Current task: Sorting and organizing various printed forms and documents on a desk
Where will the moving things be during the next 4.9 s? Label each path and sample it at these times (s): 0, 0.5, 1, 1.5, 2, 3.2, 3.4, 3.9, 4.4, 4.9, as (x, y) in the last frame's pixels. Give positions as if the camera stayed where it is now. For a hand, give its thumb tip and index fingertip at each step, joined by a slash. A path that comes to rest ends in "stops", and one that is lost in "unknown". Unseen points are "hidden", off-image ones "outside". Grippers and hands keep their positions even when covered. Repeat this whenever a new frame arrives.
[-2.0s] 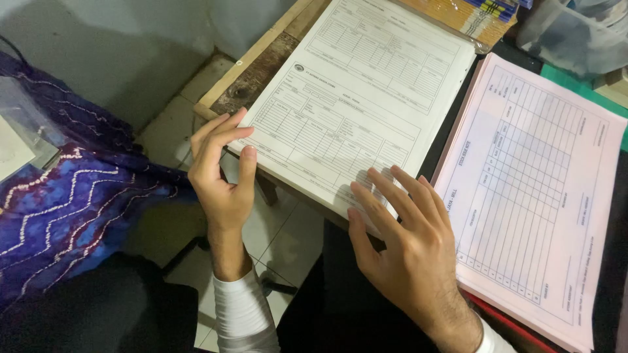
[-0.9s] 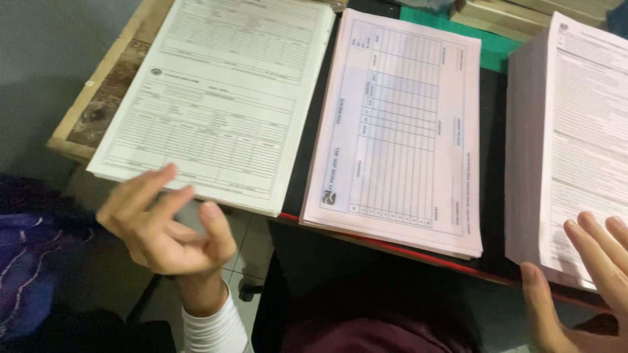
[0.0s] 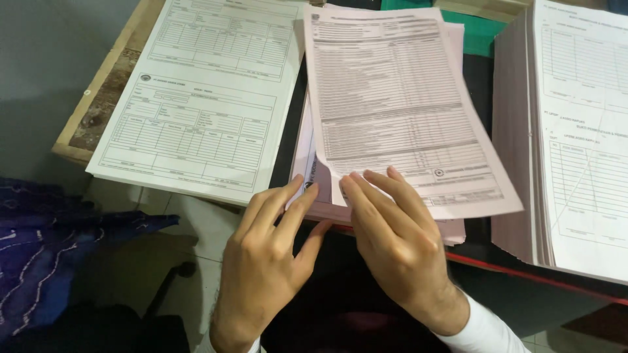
pink checklist form: (397, 110) (367, 110) (395, 118) (389, 117) (389, 118) (382, 119) (385, 115) (389, 117) stops
white form with two tables: (594, 135) (594, 135) (594, 135) (594, 135) (594, 135) (594, 135) (594, 135) (594, 135) (626, 134) (625, 133)
left hand: (323, 216)/(317, 185) (335, 229)/(318, 187) (321, 216)/(317, 194) (323, 217)/(314, 206) (323, 220)/(315, 192) (426, 47)/(430, 26) (391, 133)/(395, 136) (403, 230)/(391, 215) (404, 235)/(390, 221) (412, 229)/(399, 204)
right hand: (359, 196)/(347, 183) (372, 225)/(385, 180) (406, 223)/(420, 195) (413, 228)/(426, 193) (414, 229)/(428, 189) (408, 233)/(428, 194) (408, 232)/(427, 194) (461, 286)/(466, 249) (592, 233)/(616, 198) outside

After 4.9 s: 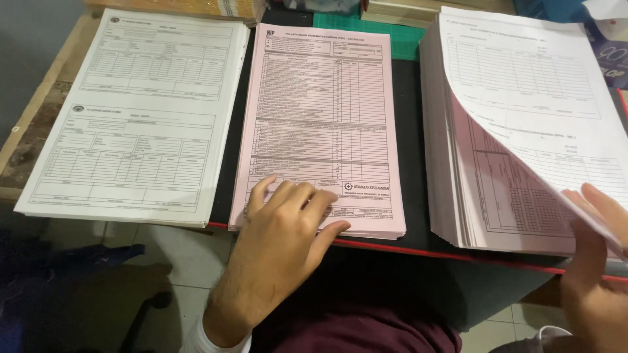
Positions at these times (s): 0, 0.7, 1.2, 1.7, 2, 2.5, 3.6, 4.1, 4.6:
white form with two tables: (535, 118) (493, 147) (394, 147) (208, 164) (158, 146) (156, 132) (134, 119) (147, 133) (147, 133)
pink form with two tables: hidden (554, 52) (491, 115) (351, 159) (311, 151) (308, 141) (314, 131) (316, 133) (328, 135)
left hand: (348, 226)/(333, 204) (425, 225)/(439, 226) (304, 224)/(309, 221) (59, 215)/(53, 218) (14, 205)/(4, 202) (31, 186)/(22, 182) (59, 214)/(47, 182) (123, 194)/(93, 144) (324, 76)/(328, 30)
right hand: (575, 234)/(572, 203) (536, 260)/(529, 210) (497, 256)/(494, 211) (426, 236)/(410, 218) (398, 240)/(374, 221) (314, 262)/(305, 218) (328, 238)/(339, 193) (330, 238)/(343, 197) (332, 242)/(351, 200)

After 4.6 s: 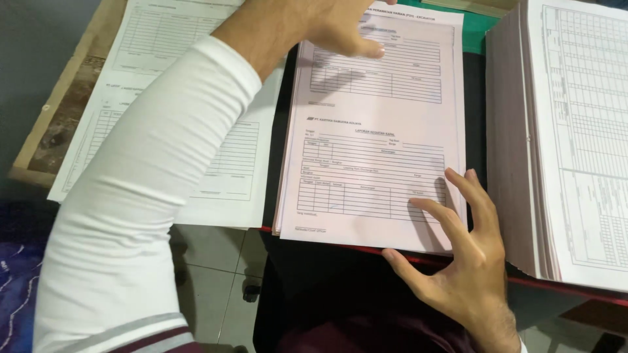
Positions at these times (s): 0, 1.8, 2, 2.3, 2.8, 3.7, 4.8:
white form with two tables: (221, 132) (221, 132) (221, 132) (165, 118) (181, 112) (177, 96) (177, 96)
white dense grid form: (589, 142) (589, 142) (589, 142) (589, 142) (589, 142) (589, 142) outside
right hand: (387, 249)/(414, 206) (392, 247)/(414, 202) (392, 249)/(409, 205) (392, 245)/(409, 202) (390, 245)/(410, 204) (589, 266)/outside outside

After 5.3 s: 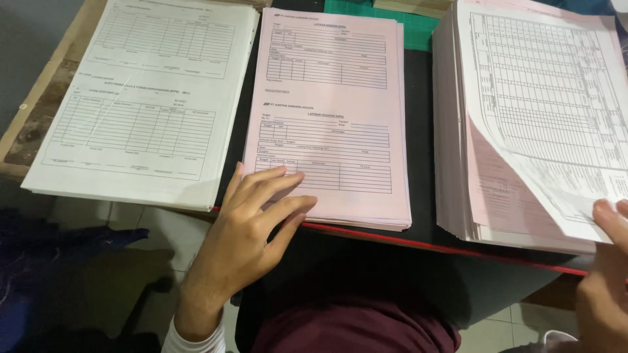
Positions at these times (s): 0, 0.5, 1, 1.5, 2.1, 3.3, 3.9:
white dense grid form: (512, 137) (460, 165) (302, 215) (205, 160) (125, 125) (89, 129) (85, 113)
left hand: (303, 217)/(311, 206) (302, 216)/(293, 170) (222, 198)/(170, 119) (132, 185)/(92, 142) (26, 181)/outside (108, 212)/(98, 199) (123, 210)/(127, 168)

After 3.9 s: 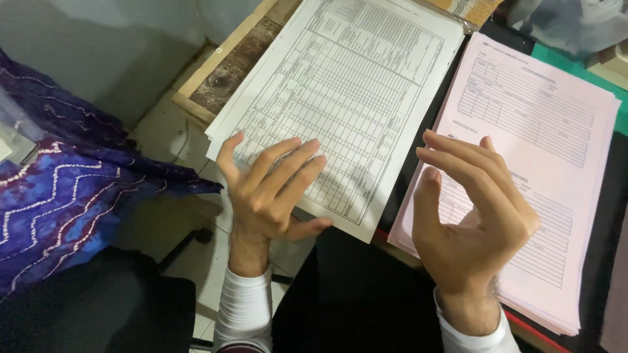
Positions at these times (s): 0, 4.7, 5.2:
white dense grid form: (334, 106) (373, 94) (373, 94)
left hand: (333, 223)/(320, 165) (494, 71)/(485, 56) (527, 80)/(501, 50)
right hand: (434, 166)/(420, 158) (521, 315)/(565, 281) (518, 316)/(561, 283)

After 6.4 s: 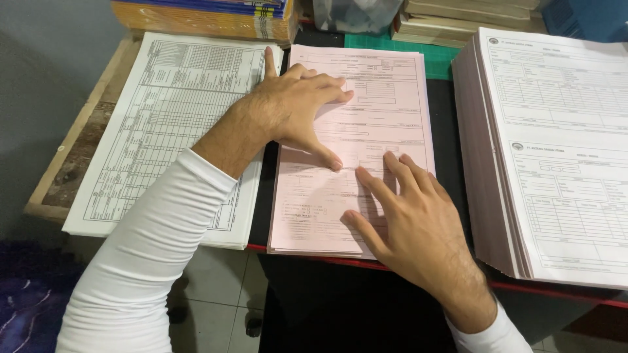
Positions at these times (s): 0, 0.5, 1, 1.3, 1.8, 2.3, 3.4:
white form with round logos: (564, 149) (564, 149) (564, 149) (568, 151) (572, 139) (455, 155) (191, 135)
left hand: (341, 175)/(352, 94) (338, 179)/(351, 93) (347, 170)/(341, 101) (366, 129)/(351, 84) (486, 304)/(526, 240) (420, 264)/(455, 262) outside/(13, 215)
right hand: (347, 218)/(361, 171) (380, 318)/(395, 247) (521, 259)/(546, 212) (530, 251)/(543, 209) outside (518, 272)/(487, 271) (206, 226)/(175, 217)

